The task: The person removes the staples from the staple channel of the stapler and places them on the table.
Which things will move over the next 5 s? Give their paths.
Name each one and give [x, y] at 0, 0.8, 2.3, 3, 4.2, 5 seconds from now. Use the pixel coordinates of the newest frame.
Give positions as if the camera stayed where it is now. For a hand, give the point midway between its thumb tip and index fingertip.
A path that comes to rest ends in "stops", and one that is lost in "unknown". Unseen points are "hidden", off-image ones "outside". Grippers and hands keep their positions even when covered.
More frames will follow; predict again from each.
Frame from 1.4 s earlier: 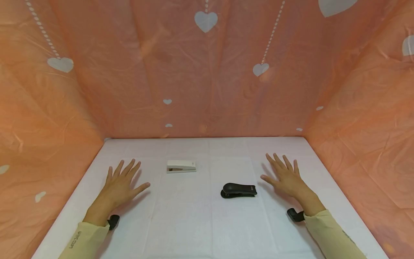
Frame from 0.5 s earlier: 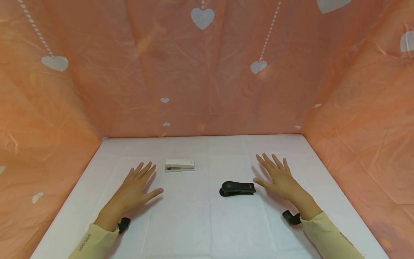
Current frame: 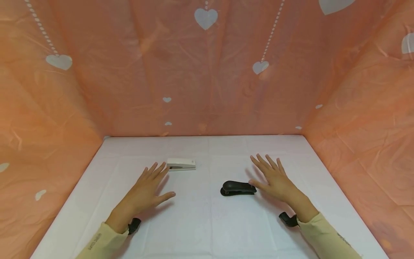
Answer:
left hand: [169, 180] [193, 181] [219, 188] [222, 192] stops
right hand: [248, 170] [240, 177] [231, 187] [231, 187] [235, 186] [240, 184]

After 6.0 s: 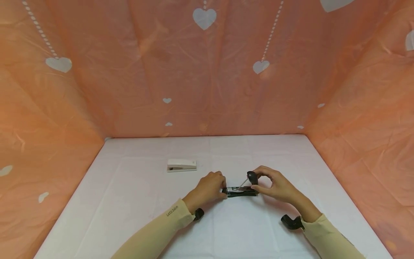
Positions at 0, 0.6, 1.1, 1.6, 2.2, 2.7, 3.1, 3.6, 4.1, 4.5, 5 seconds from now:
black stapler: [243, 191] [245, 191] [247, 190] [248, 190] [251, 189] [251, 189] [252, 188] [252, 189] [249, 190] stops
right hand: [248, 183] [253, 183] [258, 182] [261, 182] [267, 183] [270, 186] [270, 185] [266, 179] [250, 184] [240, 189] [234, 191]

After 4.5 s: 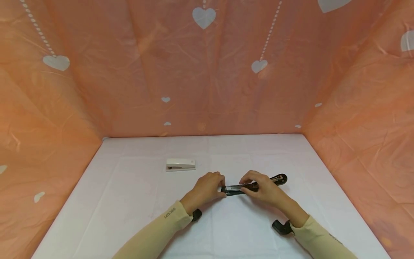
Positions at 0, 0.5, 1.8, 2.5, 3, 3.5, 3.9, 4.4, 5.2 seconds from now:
black stapler: [249, 187] [247, 188] [245, 187] [242, 186] [241, 186] [241, 187] [242, 187] [247, 188] [263, 183]
short strip of silver staples: [229, 188] [229, 188] [229, 188] [228, 188] [228, 188] [228, 188] [229, 188] [232, 189] [237, 198]
right hand: [239, 188] [233, 190] [230, 190] [229, 189] [228, 188] [227, 188] [228, 188] [232, 191] [236, 199]

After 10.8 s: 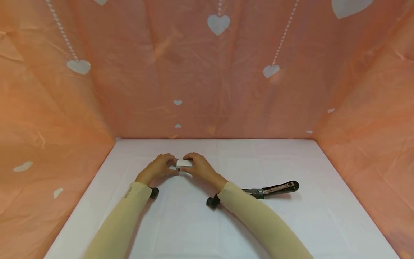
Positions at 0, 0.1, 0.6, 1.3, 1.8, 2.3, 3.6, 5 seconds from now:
white stapler: [184, 165] [184, 165] [184, 165] [185, 165] [187, 162] [191, 165] [198, 167] [201, 167]
right hand: [179, 165] [178, 166] [179, 167] [180, 165] [182, 161] [189, 157] [208, 158] [215, 165]

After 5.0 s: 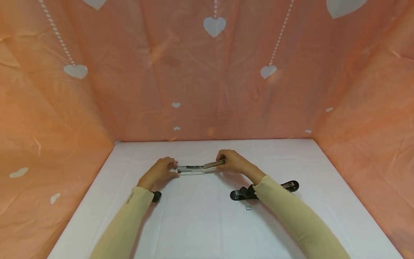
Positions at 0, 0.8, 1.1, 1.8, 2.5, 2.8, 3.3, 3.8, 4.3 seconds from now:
white stapler: [201, 168] [194, 170] [192, 169] [193, 168] [193, 168] [193, 167] stops
right hand: [215, 166] [195, 165] [190, 168] [185, 171] [183, 172] [183, 172] [183, 170] [182, 168] [180, 167]

